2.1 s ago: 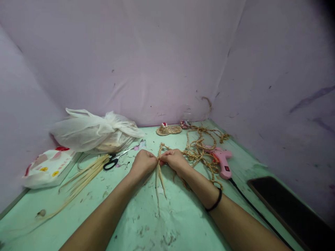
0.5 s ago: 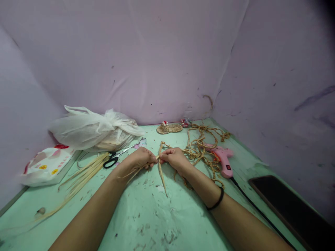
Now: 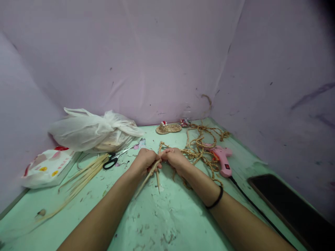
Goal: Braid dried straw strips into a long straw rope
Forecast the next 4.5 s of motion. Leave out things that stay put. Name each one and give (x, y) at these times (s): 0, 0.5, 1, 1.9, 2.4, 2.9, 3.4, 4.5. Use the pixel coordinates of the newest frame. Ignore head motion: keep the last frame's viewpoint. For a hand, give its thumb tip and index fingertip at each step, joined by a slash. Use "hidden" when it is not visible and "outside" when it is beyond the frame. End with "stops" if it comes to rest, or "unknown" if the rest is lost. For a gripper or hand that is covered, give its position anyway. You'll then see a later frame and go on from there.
left hand: (160, 159)/(162, 161) (161, 156)/(162, 162) (159, 159)/(158, 162) (161, 158)/(160, 158) (157, 159)/(156, 157) stops

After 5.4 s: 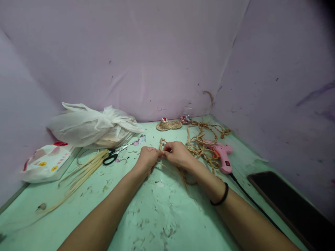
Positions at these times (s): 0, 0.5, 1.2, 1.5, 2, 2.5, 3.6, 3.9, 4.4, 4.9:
left hand: (162, 156)/(158, 156) (160, 157)/(158, 156) (156, 154)/(153, 154) (155, 156)/(153, 155) (153, 157)/(153, 160) (167, 164)/(162, 166) (159, 159)/(156, 158) (157, 156)/(158, 156) (157, 158)/(158, 161) (154, 158)/(155, 160)
right hand: (164, 153)/(164, 156) (163, 160)/(163, 163) (157, 152)/(157, 156) (158, 154)/(157, 157) (159, 157)/(159, 158) (162, 158)/(161, 158) (161, 157)/(162, 160) (160, 154)/(161, 156) (161, 157)/(163, 158) (162, 158)/(162, 157)

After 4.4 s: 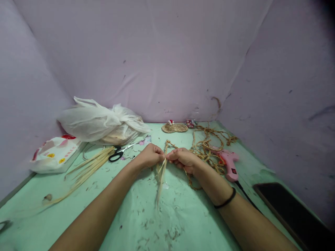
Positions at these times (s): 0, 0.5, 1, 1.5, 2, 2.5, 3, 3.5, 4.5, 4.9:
dried straw strip: hidden hidden hidden hidden (93, 165) (108, 159) (142, 172) (146, 173) (134, 166) (138, 165)
left hand: (163, 159)/(165, 161) (161, 159)/(161, 160) (164, 159)/(162, 163) (112, 139)/(110, 143) (101, 154)/(103, 153) (123, 148)/(122, 148) (155, 159)/(154, 160) (163, 162)/(161, 161) (128, 151)/(127, 150) (151, 161)/(152, 162)

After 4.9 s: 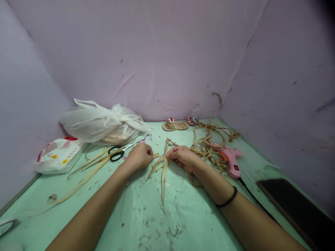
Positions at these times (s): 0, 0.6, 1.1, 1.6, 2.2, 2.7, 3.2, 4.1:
dried straw strip: (139, 164) (146, 171) hidden hidden hidden hidden hidden hidden
left hand: (152, 159)/(153, 161) (162, 162)/(160, 162) (165, 161)/(165, 165) (167, 161)/(162, 163) (166, 158)/(168, 158) (170, 156)/(164, 157) (171, 157)/(164, 158) (165, 156)/(161, 156)

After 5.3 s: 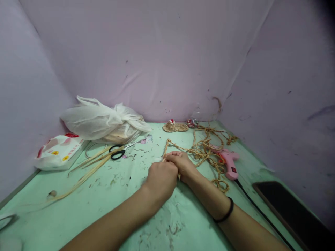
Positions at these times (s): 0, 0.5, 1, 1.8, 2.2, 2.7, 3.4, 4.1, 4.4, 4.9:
dried straw strip: (96, 160) (96, 160) (96, 160) (96, 160) (96, 160) (96, 160) (105, 161) (146, 170) (146, 173) (155, 186)

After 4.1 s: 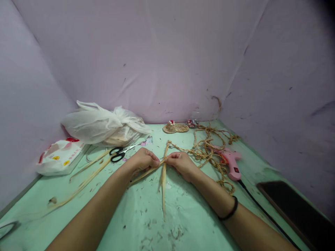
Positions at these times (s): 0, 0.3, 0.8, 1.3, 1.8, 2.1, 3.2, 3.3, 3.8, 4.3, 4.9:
dried straw strip: (147, 173) (146, 176) (156, 188) hidden hidden hidden hidden hidden hidden hidden hidden
left hand: (160, 165)/(159, 164) (161, 165)/(161, 163) (163, 163)/(163, 164) (166, 161)/(164, 163) (168, 161)/(166, 164) (167, 163)/(165, 165) (164, 163)/(163, 163) (164, 164)/(163, 164) (160, 166)/(158, 169) (167, 165)/(165, 169) (168, 169)/(163, 169)
right hand: (166, 161)/(166, 163) (167, 162)/(166, 162) (166, 162)/(165, 164) (167, 162)/(165, 162) (166, 162)/(168, 163) (168, 162)/(167, 164) (166, 158)/(166, 163) (165, 161)/(167, 166) (165, 163)/(165, 166) (167, 165)/(169, 167) (171, 167)/(167, 168)

